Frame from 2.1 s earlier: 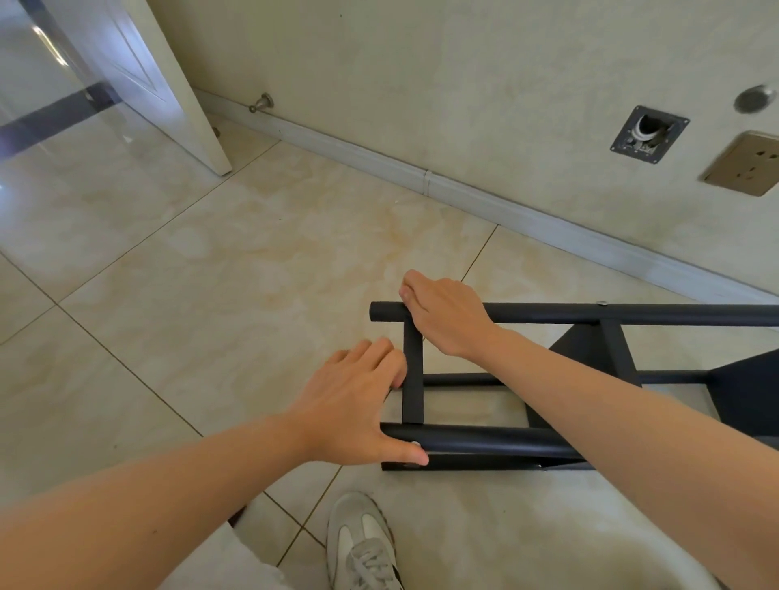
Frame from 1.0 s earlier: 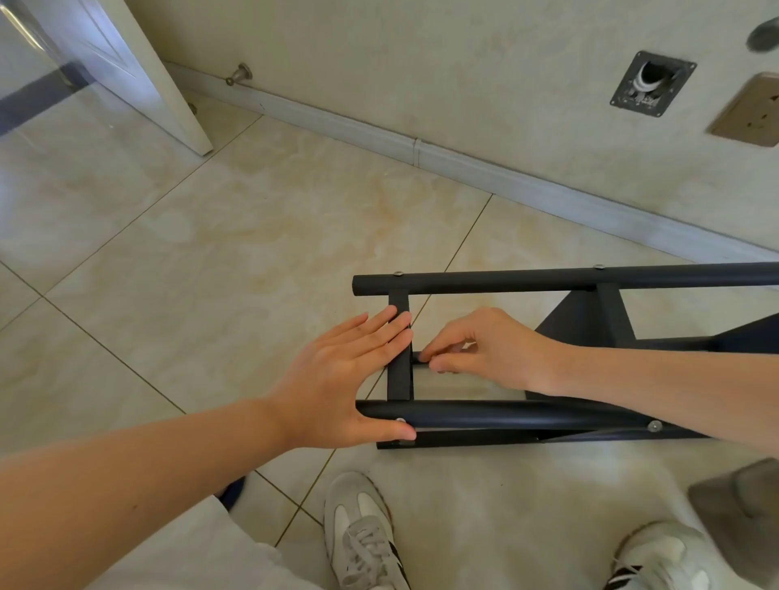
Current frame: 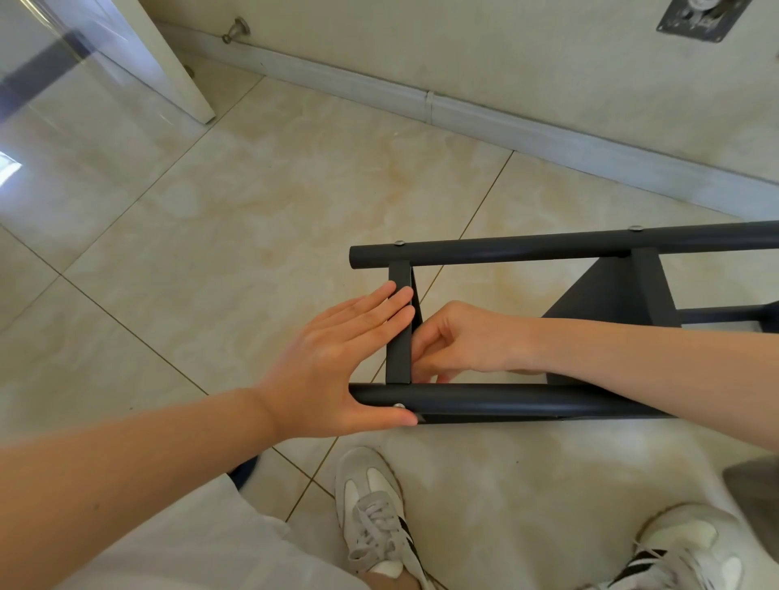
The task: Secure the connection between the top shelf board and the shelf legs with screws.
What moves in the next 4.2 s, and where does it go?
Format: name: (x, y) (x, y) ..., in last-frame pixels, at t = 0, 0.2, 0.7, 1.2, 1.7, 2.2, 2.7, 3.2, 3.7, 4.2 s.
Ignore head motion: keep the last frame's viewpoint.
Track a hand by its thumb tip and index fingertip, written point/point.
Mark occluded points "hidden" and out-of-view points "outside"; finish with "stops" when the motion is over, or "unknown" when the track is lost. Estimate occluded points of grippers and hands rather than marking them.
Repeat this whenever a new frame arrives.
right hand: (414, 370)/(402, 376) (411, 370)/(400, 374) (407, 362)/(400, 373) (403, 371)/(401, 385) (405, 372)/(398, 390) (395, 373)/(390, 391) (400, 374)/(396, 389) (404, 375)/(396, 389) (402, 379)/(396, 394) (399, 379)/(395, 391)

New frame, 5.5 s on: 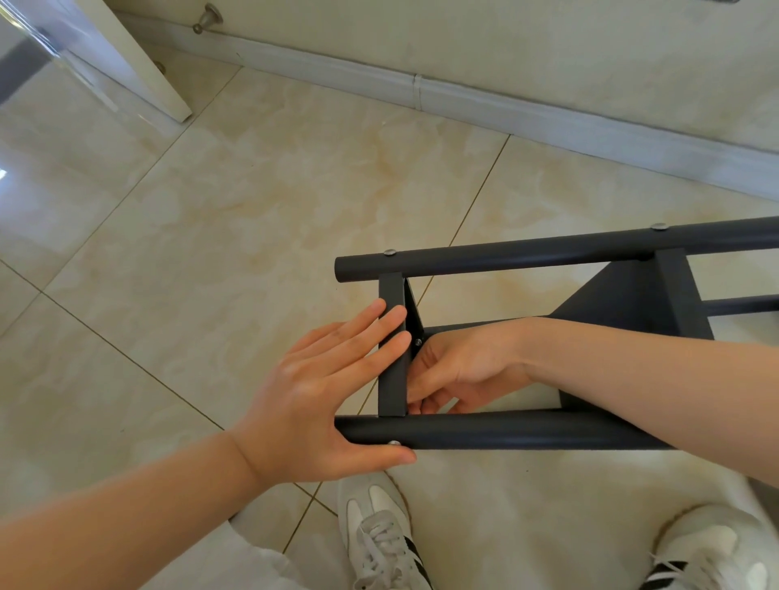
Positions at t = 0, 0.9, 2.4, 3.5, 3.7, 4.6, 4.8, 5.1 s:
black three-tier shelf rack: (638, 316) (638, 316) (644, 317) (676, 365) (681, 362) (656, 166) hidden hidden
left hand: (421, 445)/(404, 333) (420, 442)/(407, 332) (422, 434)/(409, 326) (442, 330)/(409, 302) (445, 331)/(437, 330) unknown
right hand: (398, 402)/(396, 419) (397, 399)/(399, 416) (405, 396)/(395, 412) (505, 373)/(481, 350) (529, 360)/(500, 351) unknown

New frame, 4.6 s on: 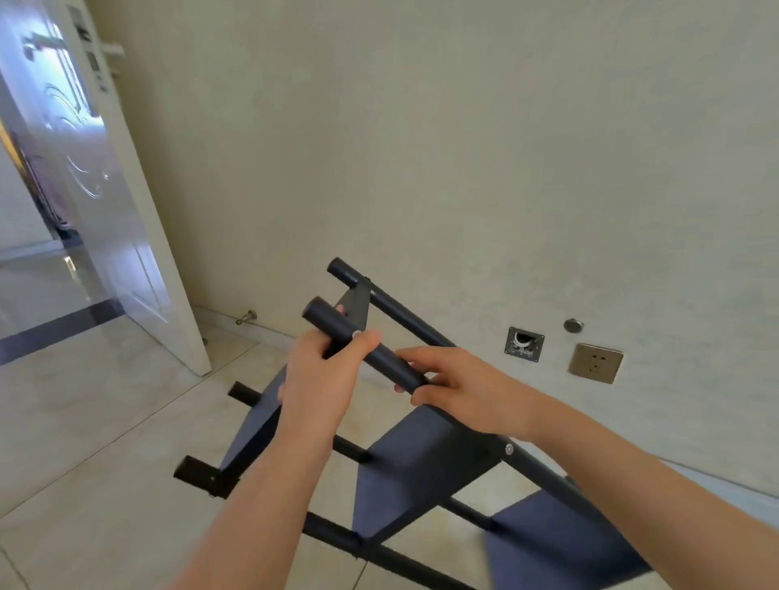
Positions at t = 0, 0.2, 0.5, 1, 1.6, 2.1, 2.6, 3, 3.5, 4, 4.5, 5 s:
black three-tier shelf rack: (420, 468) (403, 453) (423, 436) (461, 450) (472, 455) (592, 480) (611, 523) (594, 500) (598, 515) (631, 532) (610, 518) (622, 515)
left hand: (379, 317)/(363, 324) (411, 289)/(388, 300) (461, 302)/(430, 283) (499, 326)/(484, 295) (515, 330)/(498, 290) (578, 357)/(564, 291) (527, 360)/(511, 313) (510, 377)/(515, 371) (493, 357)/(494, 346) (689, 471)/(659, 430) (704, 470)/(693, 474) (679, 454)/(670, 458)
right hand: (414, 388)/(382, 364) (424, 371)/(398, 333) (454, 381)/(440, 344) (521, 333)/(525, 315) (546, 348)/(538, 334) (659, 391)/(657, 371) (695, 470)/(704, 440) (671, 424)/(676, 392) (661, 393)/(664, 362) (667, 393)/(674, 385) (710, 386)/(679, 399) outside

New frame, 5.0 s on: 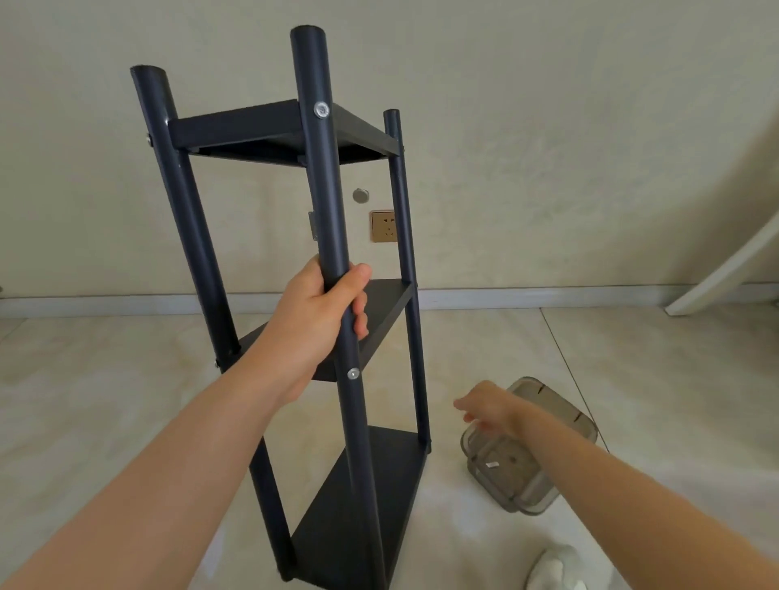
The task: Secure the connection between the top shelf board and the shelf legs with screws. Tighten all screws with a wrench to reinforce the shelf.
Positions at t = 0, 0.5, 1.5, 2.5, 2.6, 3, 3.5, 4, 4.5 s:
black three-tier shelf rack: (335, 328) (338, 332) (330, 329) (347, 311) (349, 310) (348, 308) (336, 312) (324, 313) (325, 316)
small silver wrench: hidden hidden (446, 506) (442, 509) (444, 512) (456, 513) (446, 445) (433, 353) (374, 211)
translucent gray plastic bin: (528, 448) (528, 448) (469, 451) (469, 448) (472, 450) (482, 453) (503, 462) (472, 400) (472, 400)
left hand: (366, 262)/(365, 270) (363, 269)/(362, 277) (363, 266)/(358, 277) (371, 253)/(367, 266) (372, 254)/(367, 266) (359, 247)/(355, 259) (348, 252)/(340, 263) (351, 252)/(343, 265) (332, 245)/(323, 270)
right hand: (459, 404)/(465, 415) (475, 465)/(467, 466) (455, 499)/(450, 499) (445, 492)/(442, 494) (447, 495)/(443, 496) (454, 496)/(453, 502) (480, 460)/(483, 470) (440, 348)/(446, 360) (387, 214)/(365, 229)

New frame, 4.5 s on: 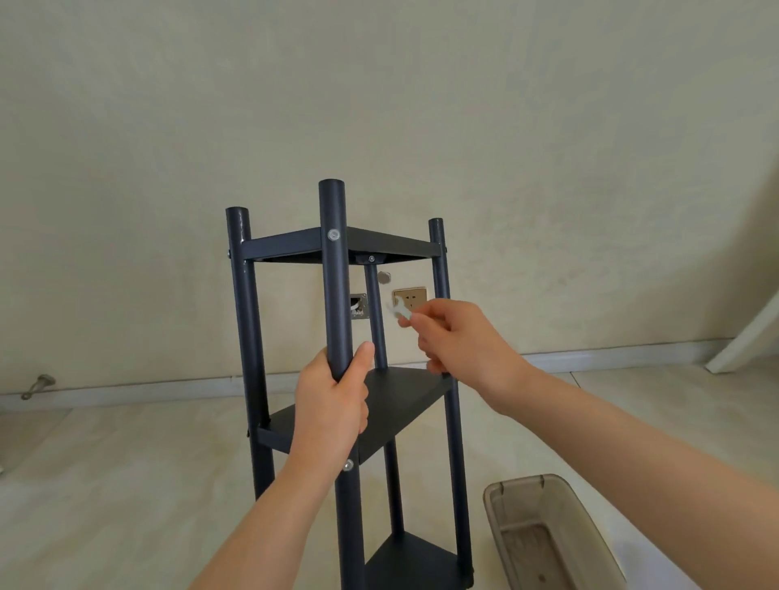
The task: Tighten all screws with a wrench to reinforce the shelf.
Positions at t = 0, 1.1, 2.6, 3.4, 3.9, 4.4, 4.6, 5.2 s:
black three-tier shelf rack: (365, 411) (386, 438) (411, 444) (398, 441) (395, 445) stops
small silver wrench: (404, 311) (385, 298) (365, 280) (359, 287) (356, 286) (352, 278) (351, 281) (361, 285)
left hand: (368, 343)/(361, 367) (331, 344)/(362, 403) (334, 344)/(365, 413) (316, 338)/(345, 403) (314, 346)/(342, 414) stops
right hand: (416, 313)/(397, 328) (374, 316)/(374, 328) (361, 294)/(355, 322) (356, 305)/(357, 326) (352, 292)/(345, 315) (350, 287)/(346, 318) (350, 291)/(347, 320) (364, 299)/(379, 322)

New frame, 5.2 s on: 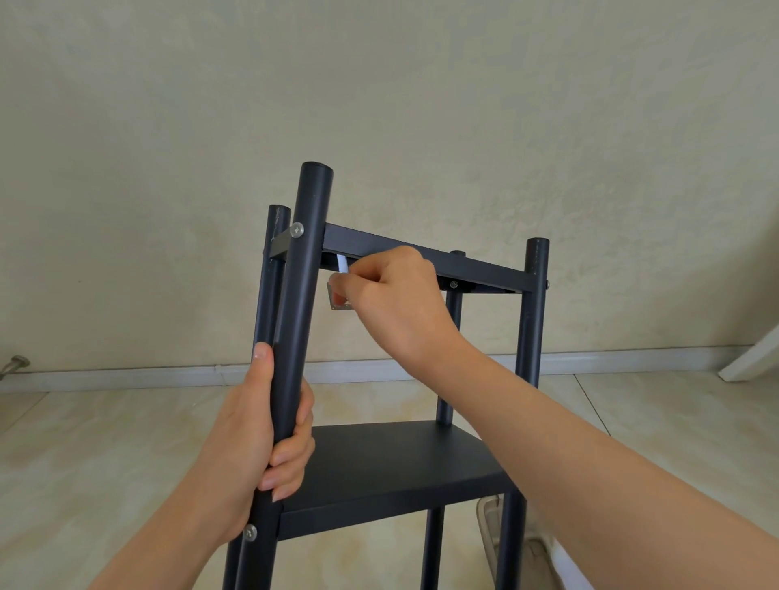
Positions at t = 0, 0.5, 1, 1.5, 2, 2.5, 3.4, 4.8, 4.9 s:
black three-tier shelf rack: (371, 471) (371, 471) (370, 477) (362, 470) (370, 468) (356, 462) (322, 462) (326, 474) (334, 478)
small silver wrench: (342, 266) (335, 265) (340, 257) (392, 314) (500, 326) (478, 322) (356, 297) (302, 279) (297, 274)
left hand: (271, 338)/(308, 427) (274, 341)/(309, 428) (284, 341)/(316, 428) (310, 366)/(285, 422) (320, 378)/(281, 422) (279, 357)/(268, 384) (190, 370)/(191, 392) (374, 373)/(342, 421) (371, 371)/(335, 426)
right hand: (345, 283)/(363, 312) (333, 275)/(328, 313) (337, 265)/(331, 300) (394, 325)/(405, 353) (500, 341)/(493, 360) (470, 337)/(464, 356) (353, 323)/(348, 368) (301, 308)/(280, 330) (297, 303)/(274, 328)

